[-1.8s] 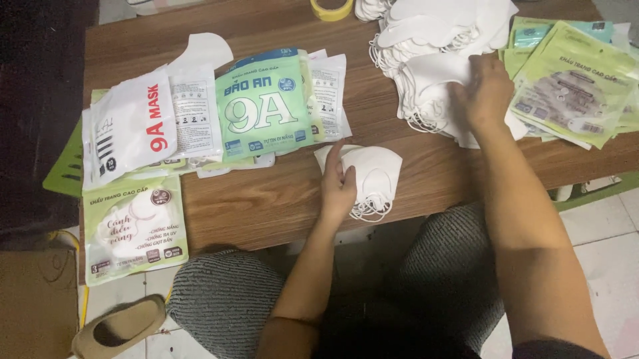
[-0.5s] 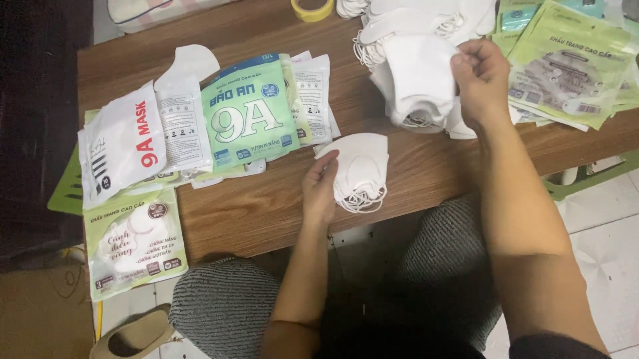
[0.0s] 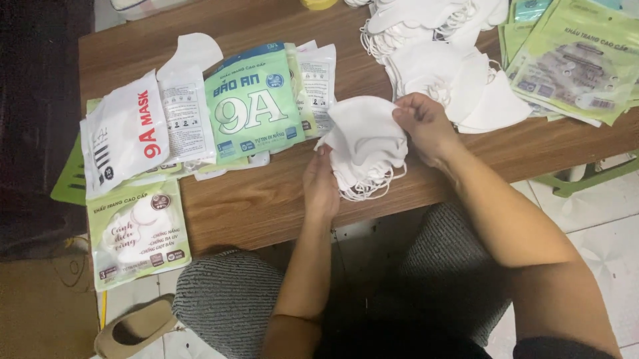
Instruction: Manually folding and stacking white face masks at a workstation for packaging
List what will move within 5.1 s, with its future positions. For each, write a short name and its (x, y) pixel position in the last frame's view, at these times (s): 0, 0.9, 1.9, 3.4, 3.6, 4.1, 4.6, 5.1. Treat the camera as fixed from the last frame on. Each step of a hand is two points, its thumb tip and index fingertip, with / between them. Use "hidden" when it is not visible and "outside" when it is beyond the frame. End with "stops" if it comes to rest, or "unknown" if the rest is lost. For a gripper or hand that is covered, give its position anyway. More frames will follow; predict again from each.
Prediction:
stack of white face masks: (365, 182) (365, 182) (365, 182) (365, 182) (365, 182) (372, 164) (379, 162) (377, 169)
white face mask: (365, 130) (361, 149) (359, 155) hidden hidden hidden hidden hidden
white face mask: (424, 72) (424, 72) (424, 72) (360, 146) (361, 150) (365, 155) (374, 152) hidden
white face mask: hidden hidden hidden (428, 63) (428, 63) (428, 63) (419, 65) (367, 137)
left hand: (325, 145)/(334, 136) (326, 147)/(334, 143) (334, 149)/(327, 142) (334, 144)/(334, 143) (334, 144)/(335, 142) (337, 149)/(342, 146) (347, 147)/(349, 142) (331, 143)/(341, 138)
right hand: (394, 112)/(392, 110) (391, 123)/(389, 120) (400, 105)/(399, 100) (374, 144)/(378, 136) (392, 108)/(398, 99) (422, 73)/(448, 35) (437, 50)/(445, 46) (384, 120)/(386, 114)

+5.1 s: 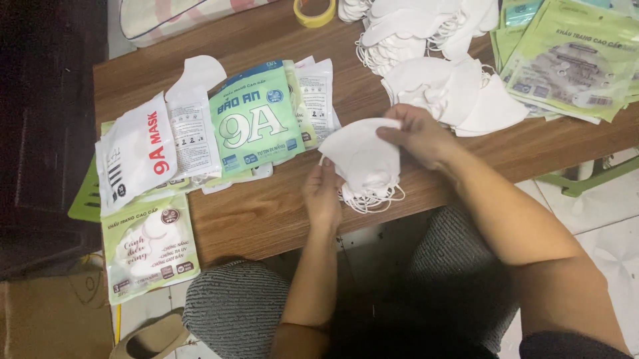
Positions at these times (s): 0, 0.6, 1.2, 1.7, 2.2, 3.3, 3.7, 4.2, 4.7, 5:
white face mask: (360, 150) (352, 162) (350, 164) (353, 164) (359, 165) (359, 165) (359, 165) hidden hidden hidden
white face mask: (417, 82) (417, 82) (417, 82) (417, 82) (417, 82) (413, 91) (410, 87) (350, 160) (357, 171) (364, 176)
left hand: (327, 156)/(337, 151) (323, 156)/(333, 152) (320, 161)/(312, 148) (336, 168)/(333, 151) (338, 169)/(337, 153) (342, 168)/(342, 153) (340, 169)/(338, 152) (334, 158)/(334, 153) (341, 161)/(340, 159) (345, 164)/(346, 158)
right hand: (377, 131)/(380, 126) (365, 147)/(368, 142) (372, 141)/(372, 137) (373, 134)/(375, 133) (421, 93)/(445, 61) (431, 94)/(439, 85) (432, 73)/(433, 71) (367, 143)/(365, 138) (416, 91)/(418, 79) (415, 100)/(436, 64)

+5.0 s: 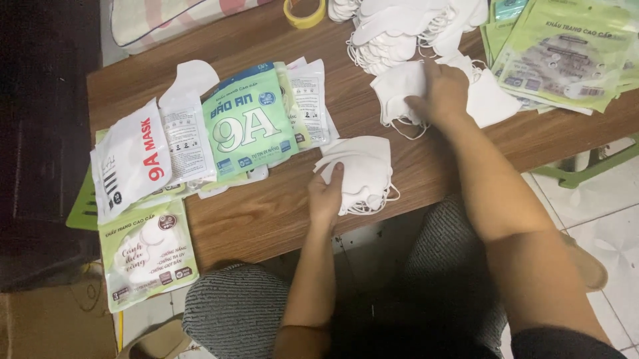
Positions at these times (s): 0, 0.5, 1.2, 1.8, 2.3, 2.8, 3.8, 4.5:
white face mask: (400, 88) (399, 87) (408, 91) (400, 95) (359, 154) (353, 170) stops
white face mask: hidden hidden hidden hidden (415, 90) (415, 90) (415, 90) (419, 57)
left hand: (338, 164)/(339, 159) (326, 166)/(328, 154) (326, 166)/(329, 152) (319, 165)/(324, 153) (319, 163)/(324, 155) (320, 162)/(325, 153) (314, 164)/(321, 155) (311, 163)/(317, 152)
right hand: (407, 98)/(426, 62) (424, 68)/(422, 63) (412, 99)/(425, 77) (416, 81)/(418, 77) (368, 135)/(367, 129) (357, 149)/(355, 146) (418, 95)/(435, 64) (452, 51)/(455, 50)

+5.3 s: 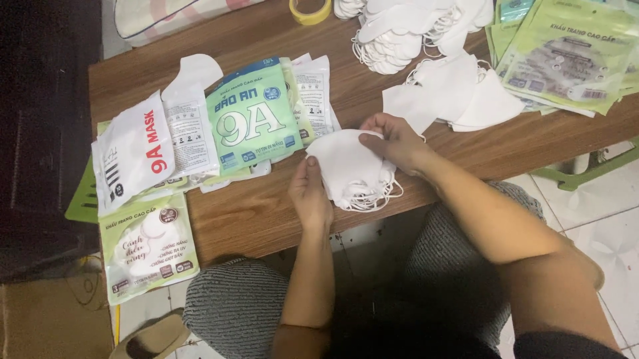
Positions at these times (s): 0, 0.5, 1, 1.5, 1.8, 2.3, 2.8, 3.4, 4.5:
stack of white face masks: (361, 176) (361, 176) (361, 176) (361, 176) (361, 176) (361, 176) (361, 176) (361, 176) (342, 179)
white face mask: (410, 105) (410, 105) (410, 105) (410, 105) (404, 107) (392, 102) (363, 150) (357, 164) (312, 163)
left hand: (310, 158)/(316, 150) (312, 158)/(316, 150) (316, 158)/(316, 149) (314, 158)/(317, 150) (315, 157)/(317, 150) (312, 158)/(314, 150) (317, 158)/(318, 150) (326, 158)/(327, 149) (282, 160)/(285, 150)
right hand: (361, 139)/(360, 137) (362, 140)/(360, 136) (359, 145)/(358, 139) (415, 112)/(425, 79) (417, 114)/(420, 81) (407, 90)/(409, 83) (369, 138)/(370, 132) (358, 151)/(358, 144) (353, 178)/(359, 141)

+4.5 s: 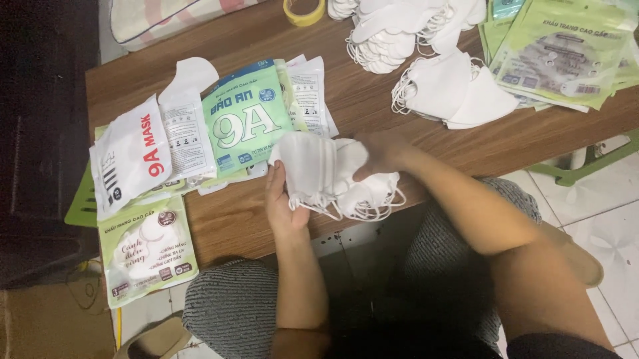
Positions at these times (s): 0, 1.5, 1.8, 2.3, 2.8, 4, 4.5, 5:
white face mask: hidden (414, 97) (410, 91) (411, 99) (411, 102) (408, 103) (407, 102) (371, 164)
left hand: (279, 162)/(281, 152) (329, 159)/(333, 152) (328, 158)/(333, 153) (329, 159)/(332, 152) stops
right hand: (351, 178)/(355, 142) (421, 94)/(433, 81) (420, 76)/(425, 68) (417, 86)/(432, 77) (427, 99)/(427, 85) (422, 104)/(425, 81) (411, 100)/(415, 84) (365, 147)/(364, 143)

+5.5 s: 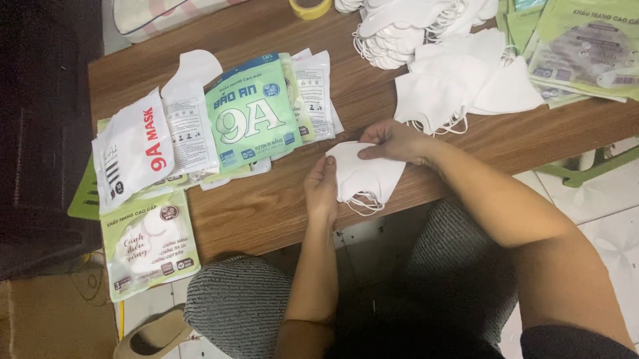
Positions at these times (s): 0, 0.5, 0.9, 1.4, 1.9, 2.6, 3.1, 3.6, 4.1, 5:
white face mask: (426, 99) (426, 99) (418, 98) (408, 90) (365, 168) (365, 172) (365, 172) (365, 172) hidden hidden
white face mask: hidden hidden hidden hidden (440, 81) (440, 81) (431, 85) (382, 136) (370, 163) (364, 170)
white face mask: hidden hidden hidden hidden hidden hidden hidden hidden (363, 129) (384, 135)
left hand: (332, 158)/(334, 152) (337, 159)/(331, 147) (335, 163)/(327, 143) (344, 166)/(346, 156) (340, 156)/(341, 151) (340, 159)/(345, 156) (339, 159)/(345, 157) stops
right hand: (359, 158)/(357, 153) (370, 130)/(369, 123) (427, 99)/(441, 77) (422, 82)/(424, 80) (367, 155)/(364, 150) (432, 88)/(457, 42) (442, 67)/(443, 71) (381, 123)/(381, 118) (369, 142)/(369, 138) (380, 132)/(383, 111)

